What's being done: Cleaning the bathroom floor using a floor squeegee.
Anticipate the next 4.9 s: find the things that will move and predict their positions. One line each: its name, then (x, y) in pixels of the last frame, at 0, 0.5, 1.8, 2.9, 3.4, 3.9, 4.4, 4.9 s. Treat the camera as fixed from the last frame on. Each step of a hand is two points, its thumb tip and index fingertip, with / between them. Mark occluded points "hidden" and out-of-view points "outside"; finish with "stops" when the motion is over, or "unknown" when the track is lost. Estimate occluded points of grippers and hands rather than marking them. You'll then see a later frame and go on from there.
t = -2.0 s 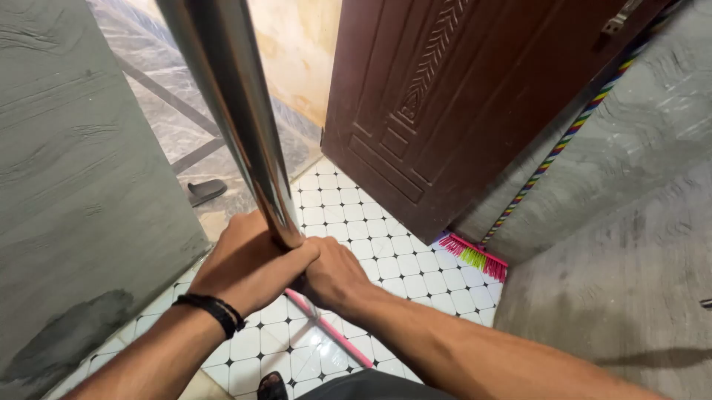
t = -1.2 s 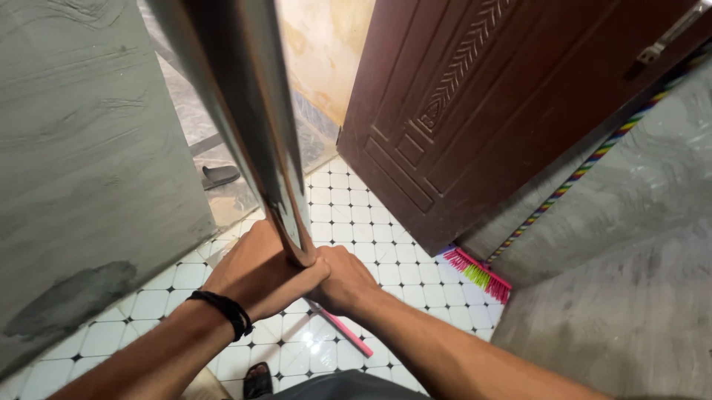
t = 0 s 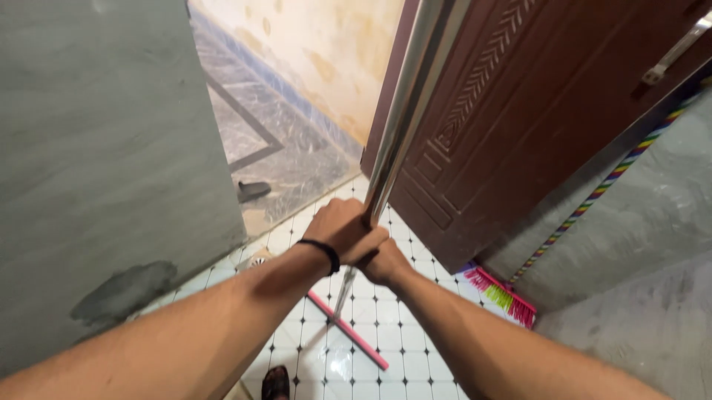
pink floor squeegee with metal handle: (373, 213) (370, 209) (399, 267) (321, 284) (303, 216) (273, 201) (269, 185) (242, 171)
left hand: (383, 233)/(364, 232) (384, 229)/(365, 227) (416, 287)/(396, 278) (346, 299)/(343, 304) (315, 219)/(307, 224) (282, 200)/(275, 212) (272, 182)/(270, 193) (247, 167)/(241, 176)
right hand: (342, 256)/(349, 248) (347, 252)/(355, 248) (394, 305)/(385, 299) (329, 323)/(324, 292) (305, 245)/(316, 247) (278, 240)/(281, 222) (270, 208)/(280, 206) (255, 210)/(263, 209)

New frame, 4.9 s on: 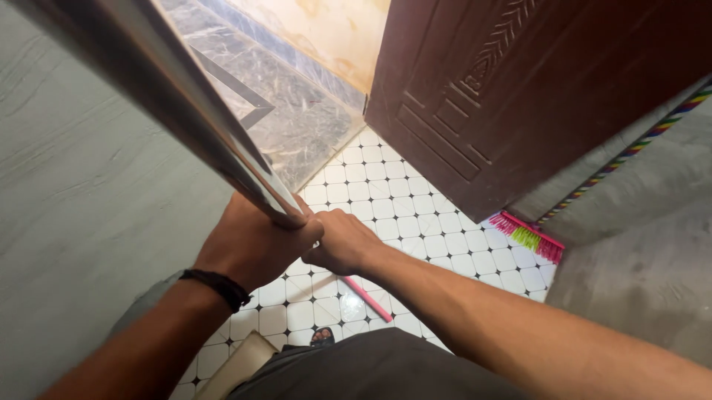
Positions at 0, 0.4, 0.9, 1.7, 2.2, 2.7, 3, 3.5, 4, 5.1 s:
pink floor squeegee with metal handle: (289, 216) (273, 194) (246, 195) (251, 175) (225, 191) (326, 225) (422, 271) (557, 341) (612, 324) (418, 206)
left hand: (309, 226)/(301, 236) (297, 201)/(291, 208) (271, 197)/(266, 197) (268, 182)/(262, 179) (246, 204)/(237, 201) (351, 245)/(350, 248) (453, 298)/(445, 296) (590, 384)/(583, 370) (683, 380)/(641, 362) (429, 187)/(426, 190)
right hand: (308, 253)/(316, 247) (281, 226)/(297, 230) (275, 221)/(269, 214) (274, 204)/(273, 196) (243, 238)/(233, 228) (339, 246)/(346, 257) (428, 310)/(433, 307) (542, 375)/(551, 367) (580, 349)/(587, 354) (408, 227)/(417, 226)

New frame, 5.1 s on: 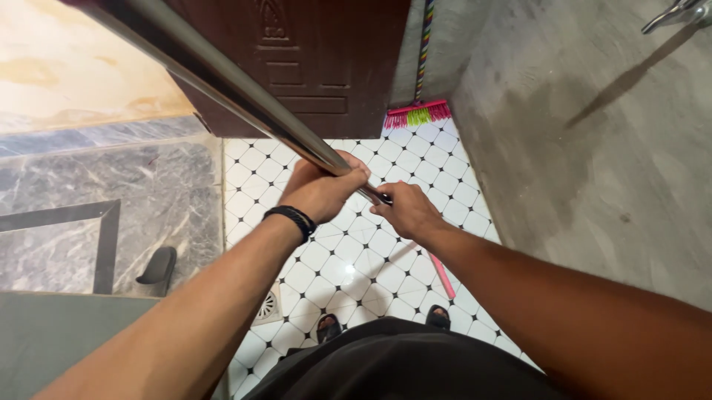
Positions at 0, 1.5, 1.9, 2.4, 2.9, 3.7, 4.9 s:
pink floor squeegee with metal handle: (365, 190) (186, 233) (298, 228) (338, 251) (286, 262) (86, 288) (83, 257)
left hand: (366, 173)/(364, 177) (148, 202)/(151, 205) (294, 213)/(294, 216) (379, 246)/(376, 245) (300, 277)/(302, 279) (29, 274)/(40, 266) (55, 235)/(44, 221)
right hand: (370, 210)/(374, 201) (212, 256)/(215, 239) (319, 247)/(301, 232) (386, 267)/(378, 262) (326, 279)/(328, 271) (122, 309)/(133, 295) (110, 280)/(120, 267)

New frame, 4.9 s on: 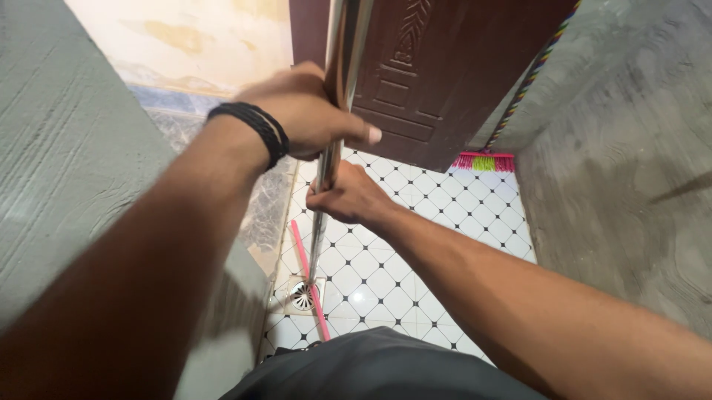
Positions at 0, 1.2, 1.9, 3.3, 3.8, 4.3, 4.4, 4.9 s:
pink floor squeegee with metal handle: (327, 173) (616, 190) outside outside outside outside outside outside
left hand: (372, 140)/(338, 132) outside/(662, 160) outside outside outside outside outside outside
right hand: (313, 204)/(317, 197) (558, 222)/(562, 220) outside (708, 330)/outside outside outside outside outside

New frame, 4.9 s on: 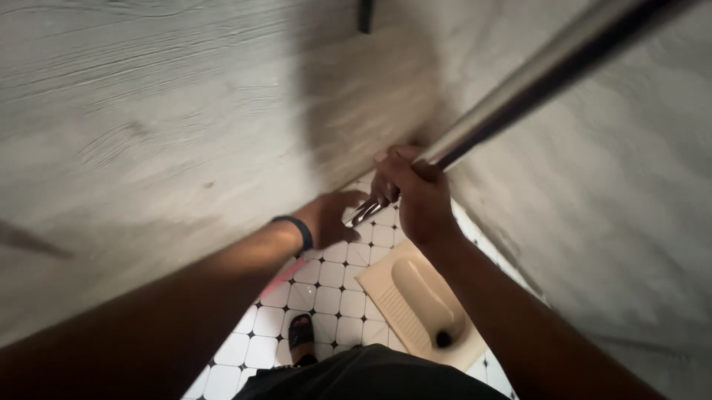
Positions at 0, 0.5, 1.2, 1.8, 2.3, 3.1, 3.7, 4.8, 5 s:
pink floor squeegee with metal handle: (376, 203) (431, 216) (431, 253) (456, 266) (408, 199) (377, 123) (482, 73) (663, 201) (656, 211)
left hand: (359, 238)/(366, 196) (400, 233)/(400, 223) (396, 267)/(388, 255) (412, 273)/(408, 263) (397, 221)/(369, 217) (372, 146)/(350, 158) (511, 72)/(490, 84) (675, 165)/(660, 181) (673, 186)/(662, 203)
right hand: (380, 155)/(395, 185) (458, 187)/(467, 206) (478, 235)/(481, 262) (525, 238)/(528, 274) (431, 173)/(446, 197) (426, 89)/(395, 76) (499, 81)/(469, 78) (635, 195)/(623, 203) (637, 207)/(625, 218)

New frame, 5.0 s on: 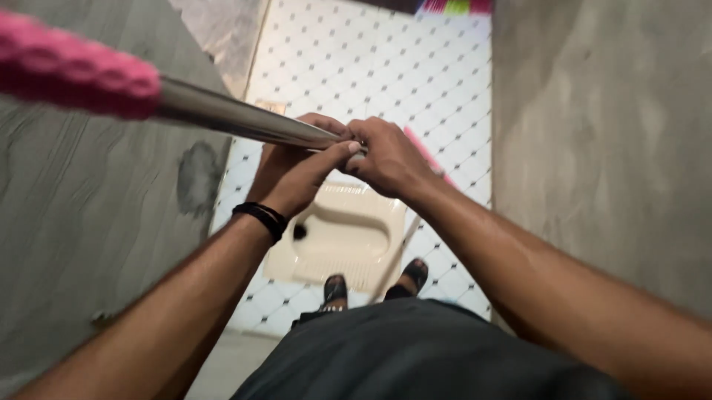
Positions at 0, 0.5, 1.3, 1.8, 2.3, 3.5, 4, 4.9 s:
pink floor squeegee with metal handle: (338, 142) (354, 195) (443, 95) (564, 95) (580, 174) (563, 186) (583, 196) (574, 195)
left hand: (352, 147)/(344, 138) (378, 214)/(363, 188) (510, 84)/(476, 107) (557, 92)/(570, 55) (515, 214)/(523, 158) (538, 201)/(519, 180) (549, 201)/(537, 193) (556, 208)/(530, 194)
right hand: (344, 167)/(347, 147) (374, 201)/(376, 188) (440, 131)/(443, 126) (541, 95)/(537, 97) (620, 143)/(595, 154) (619, 161)/(585, 180) (657, 175)/(615, 195) (667, 156)/(621, 187)

